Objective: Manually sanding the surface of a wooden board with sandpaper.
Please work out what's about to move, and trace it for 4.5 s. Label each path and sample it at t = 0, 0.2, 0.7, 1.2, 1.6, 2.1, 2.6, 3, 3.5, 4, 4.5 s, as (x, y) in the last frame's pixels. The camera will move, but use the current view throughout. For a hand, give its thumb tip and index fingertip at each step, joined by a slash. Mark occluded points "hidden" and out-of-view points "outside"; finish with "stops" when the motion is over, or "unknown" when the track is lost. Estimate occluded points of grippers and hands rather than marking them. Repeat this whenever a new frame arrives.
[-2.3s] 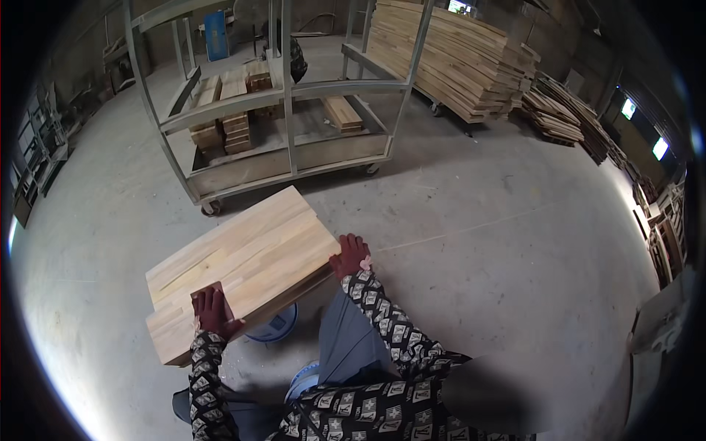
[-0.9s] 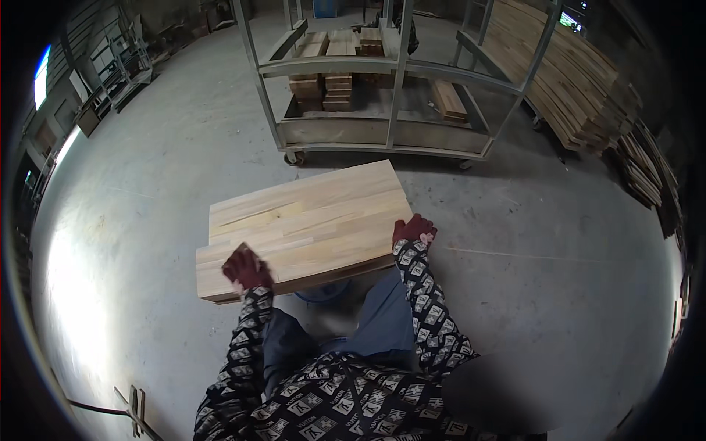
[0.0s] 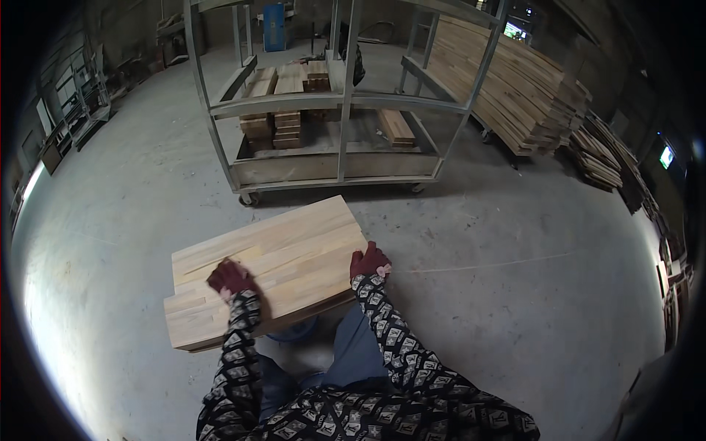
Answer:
dark red folded sandpaper: (229, 279) (303, 267) (198, 302) (223, 303) (251, 294) (182, 334) (282, 285) (198, 289) (209, 315) (287, 286) (185, 329)
left hand: (243, 271)/(229, 263) (318, 270)/(309, 253) (217, 295)/(198, 285) (242, 308)/(227, 289) (268, 294)/(249, 277) (198, 326)/(179, 319) (301, 292)/(287, 270) (217, 287)/(198, 279) (227, 315)/(205, 299) (299, 289)/(286, 273) (201, 319)/(181, 314)
right hand: (358, 250)/(371, 247) (360, 251)/(373, 245) (367, 247)/(380, 240) (369, 245)/(382, 236) stops

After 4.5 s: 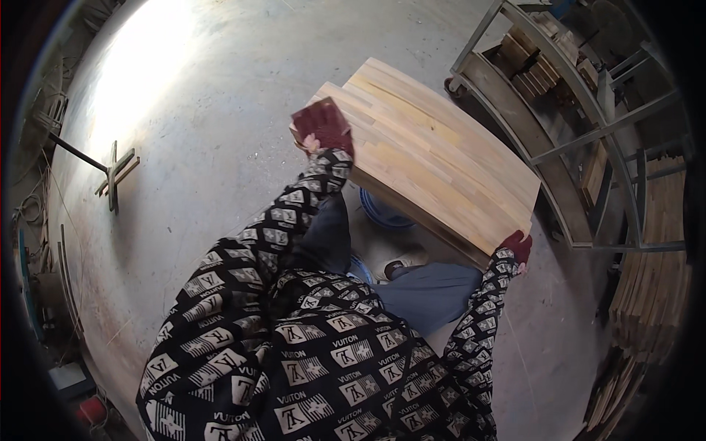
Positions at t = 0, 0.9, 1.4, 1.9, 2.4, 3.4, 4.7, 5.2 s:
dark red folded sandpaper: (320, 120) (431, 147) (316, 107) (445, 189) (404, 130) (430, 197) (430, 148) (315, 105)
left hand: (344, 127)/(331, 106) (440, 171)/(442, 149) (340, 121)/(330, 96) (447, 209)/(460, 187) (427, 154)/(423, 136) (434, 216)/(447, 194) (440, 162)/(444, 136) (337, 115)/(332, 93)

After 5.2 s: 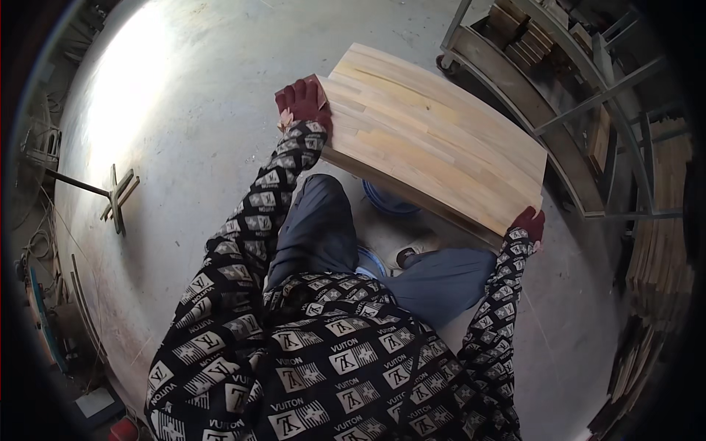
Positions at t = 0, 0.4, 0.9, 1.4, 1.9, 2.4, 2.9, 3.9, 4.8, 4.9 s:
dark red folded sandpaper: (302, 99) (458, 163) (352, 96) (338, 124) (443, 187) (310, 120) (342, 127) (359, 95) (413, 151) (433, 169)
left hand: (327, 107)/(319, 84) (464, 185)/(475, 158) (372, 108)/(364, 85) (361, 138)/(359, 110) (440, 199)/(446, 169) (338, 125)/(319, 100) (358, 138)/(354, 106) (381, 112)/(370, 86) (422, 163)/(412, 127) (439, 187)/(443, 155)

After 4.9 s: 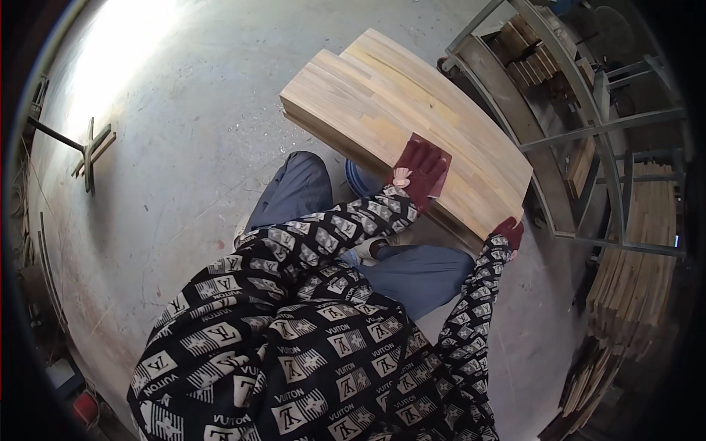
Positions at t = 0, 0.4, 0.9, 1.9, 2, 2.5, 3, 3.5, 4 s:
dark red folded sandpaper: (425, 165) (306, 87) (395, 146) (312, 72) (350, 78) (359, 110) (434, 177) (313, 88) (365, 116)
left hand: (427, 184)/(437, 154) (332, 98)/(325, 73) (399, 165)/(412, 138) (338, 84)/(331, 62) (366, 96)/(360, 71) (370, 134)/(378, 101) (431, 194)/(447, 171) (340, 102)/(332, 73) (373, 137)/(386, 108)

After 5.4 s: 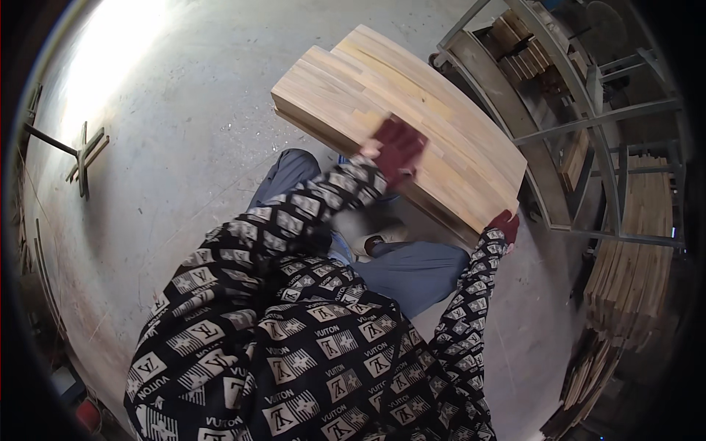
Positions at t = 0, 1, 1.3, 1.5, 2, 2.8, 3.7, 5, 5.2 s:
dark red folded sandpaper: (398, 144) (328, 83) (396, 113) (405, 123) (381, 103) (379, 94) (422, 133) (343, 99) (404, 141)
left hand: (412, 170)/(418, 137) (343, 87)/(350, 69) (418, 121)/(420, 108) (416, 138)/(424, 122) (409, 121)/(405, 95) (407, 105)/(400, 87) (438, 148)/(442, 131) (376, 110)/(370, 84) (435, 165)/(439, 142)

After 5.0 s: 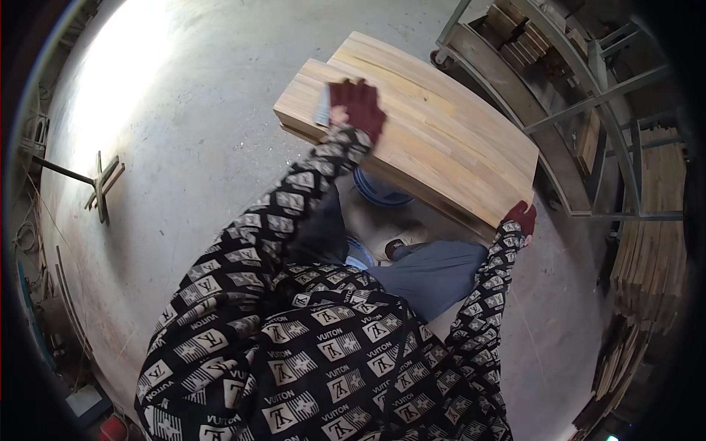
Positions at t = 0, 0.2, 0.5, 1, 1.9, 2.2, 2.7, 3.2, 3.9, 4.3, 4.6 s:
dark red folded sandpaper: (345, 108) (410, 143) (404, 122) (385, 121) (472, 167) (393, 131) (412, 142) (419, 149) (467, 168) (464, 178) (465, 178)
left hand: (379, 115)/(370, 90) (443, 163)/(444, 140) (410, 129)/(414, 106) (380, 108)/(394, 85) (349, 77)/(344, 65) (348, 76)/(345, 63) (349, 75)/(345, 64) (408, 138)/(414, 127) (352, 75)/(348, 60) (348, 80)/(344, 67) (349, 80)/(346, 68)
right hand: (524, 200)/(529, 205) (521, 199)/(532, 204) (481, 185)/(502, 176) (376, 113)/(401, 98) (457, 158)/(472, 149) (376, 132)/(396, 107) (409, 142)/(432, 118) (419, 132)/(436, 125) (466, 167)/(487, 148) (473, 170)/(496, 159) (482, 164)/(496, 157)

